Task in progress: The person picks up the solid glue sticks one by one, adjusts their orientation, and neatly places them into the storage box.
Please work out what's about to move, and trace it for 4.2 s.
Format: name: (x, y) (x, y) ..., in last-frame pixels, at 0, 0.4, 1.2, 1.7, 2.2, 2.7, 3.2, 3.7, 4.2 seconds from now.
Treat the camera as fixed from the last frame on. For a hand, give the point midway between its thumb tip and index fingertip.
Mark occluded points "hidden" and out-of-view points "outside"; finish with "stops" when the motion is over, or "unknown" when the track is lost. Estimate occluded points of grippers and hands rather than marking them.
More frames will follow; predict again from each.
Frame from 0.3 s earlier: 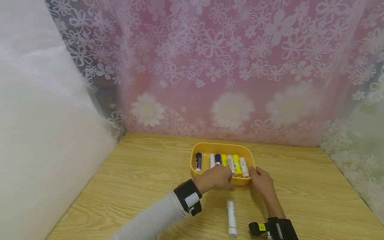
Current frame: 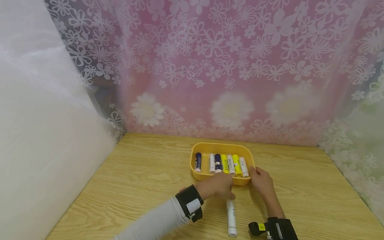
white glue stick: (232, 218) (232, 218) (230, 219) (223, 211) (224, 207) (225, 206) (225, 206) (227, 202) (229, 197)
left hand: (232, 198) (233, 204) (235, 208) (234, 204) (233, 203) (231, 203) (231, 203) (233, 201) (236, 196)

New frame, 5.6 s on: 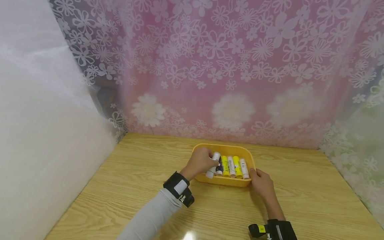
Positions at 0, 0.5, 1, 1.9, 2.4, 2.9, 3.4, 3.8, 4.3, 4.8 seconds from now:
white glue stick: (213, 165) (210, 161) (208, 160) (207, 162) stops
left hand: (219, 163) (214, 159) (211, 158) (209, 158) (208, 158) (208, 159) stops

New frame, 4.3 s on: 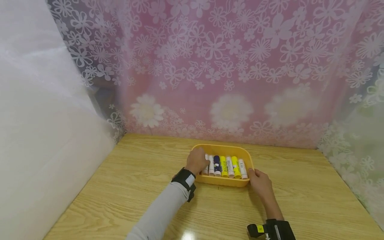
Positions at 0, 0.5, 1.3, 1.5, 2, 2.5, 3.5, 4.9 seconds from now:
left hand: (209, 161) (209, 162) (208, 162) (209, 161) (209, 162) (208, 161) (199, 142) (193, 160)

